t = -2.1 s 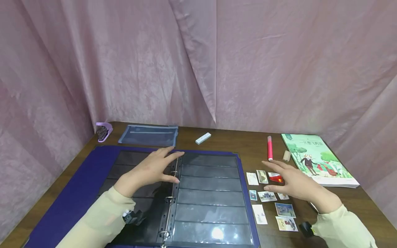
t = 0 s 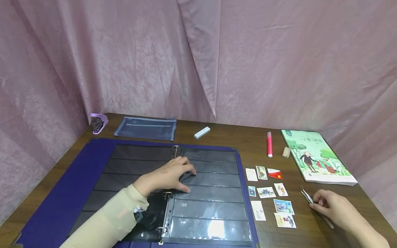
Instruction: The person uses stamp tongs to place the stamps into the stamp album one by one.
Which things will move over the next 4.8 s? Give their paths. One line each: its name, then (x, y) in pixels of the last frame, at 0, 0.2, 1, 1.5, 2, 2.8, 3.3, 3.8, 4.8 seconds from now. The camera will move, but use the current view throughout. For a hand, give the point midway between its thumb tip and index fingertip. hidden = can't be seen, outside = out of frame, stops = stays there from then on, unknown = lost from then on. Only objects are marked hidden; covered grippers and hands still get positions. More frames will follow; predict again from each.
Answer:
metal stamp tongs: (316, 208) (316, 207) (317, 200) (314, 193) (304, 184) (285, 172) (276, 172) stops
right hand: (309, 204) (310, 204) (314, 199) (308, 191) (301, 184) (278, 173) (270, 171) stops

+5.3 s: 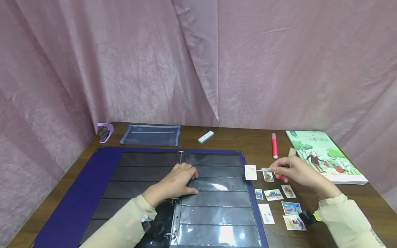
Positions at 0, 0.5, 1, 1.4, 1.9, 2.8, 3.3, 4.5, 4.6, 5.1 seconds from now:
metal stamp tongs: (274, 170) (260, 164) (243, 160) (232, 163) (223, 168) (223, 173) (221, 169) (226, 168) (227, 167) (240, 165)
white stamp with pale design: (251, 172) (237, 167) (220, 163) (210, 164) (202, 172) (202, 178) (202, 179) (204, 183) stops
left hand: (196, 185) (195, 187) (196, 179) (194, 174) stops
right hand: (268, 170) (256, 165) (238, 161) (226, 163) (218, 168) (218, 173) (216, 170) (222, 168) (224, 167) (237, 166)

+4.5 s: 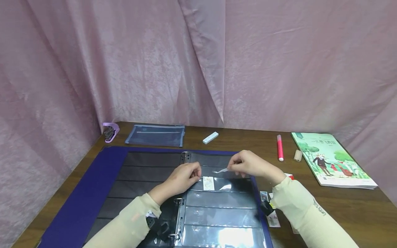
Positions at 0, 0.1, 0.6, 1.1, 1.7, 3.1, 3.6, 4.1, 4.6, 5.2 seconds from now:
metal stamp tongs: (231, 169) (232, 168) (245, 166) (264, 169) (285, 173) (296, 177) (295, 177) (295, 175) (295, 173) (283, 165)
olive green picture stamp: (273, 177) (273, 177) (273, 177) (273, 177) (273, 177) (273, 177) (273, 177) (272, 175) (272, 171) (260, 164)
right hand: (227, 169) (228, 168) (242, 168) (260, 169) (281, 172) (288, 177) (287, 176) (287, 174) (289, 171) (277, 165)

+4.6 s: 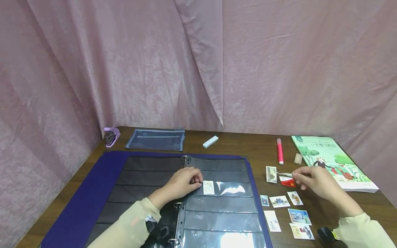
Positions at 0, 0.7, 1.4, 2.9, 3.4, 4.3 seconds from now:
metal stamp tongs: (295, 176) (283, 168) (262, 164) (241, 176) stops
olive green picture stamp: (271, 174) (259, 167) (239, 165) (219, 180) (219, 184) (220, 185)
right hand: (289, 175) (277, 168) (256, 164) (236, 176) (237, 179) (233, 177)

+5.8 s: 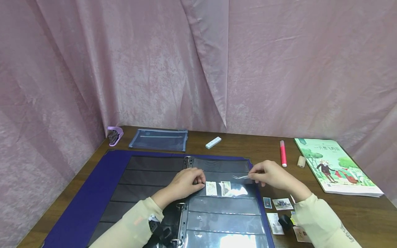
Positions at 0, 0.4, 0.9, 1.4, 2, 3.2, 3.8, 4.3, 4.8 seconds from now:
metal stamp tongs: (250, 176) (262, 174) (278, 174) (291, 177) (303, 182) (316, 188) (315, 188) (313, 188) (311, 188)
right hand: (247, 177) (258, 175) (274, 175) (286, 177) (299, 180) (310, 186) (309, 187) (308, 187) (306, 187)

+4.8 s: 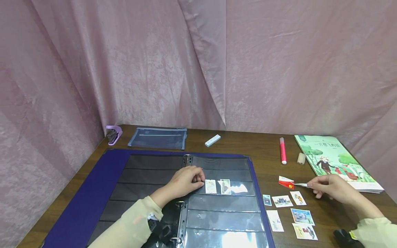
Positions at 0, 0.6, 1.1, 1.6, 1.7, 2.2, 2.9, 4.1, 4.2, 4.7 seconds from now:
metal stamp tongs: (311, 185) (312, 182) (306, 174) (289, 171) (285, 170) (273, 170) (265, 173) (262, 175) (259, 174) (257, 173)
red and white stamp: (286, 183) (287, 179) (280, 172) (263, 170) (259, 169) (248, 173) (243, 179) (240, 184) stops
right hand: (305, 185) (308, 180) (300, 174) (283, 170) (279, 170) (267, 170) (260, 174) (257, 176) (256, 175) (253, 174)

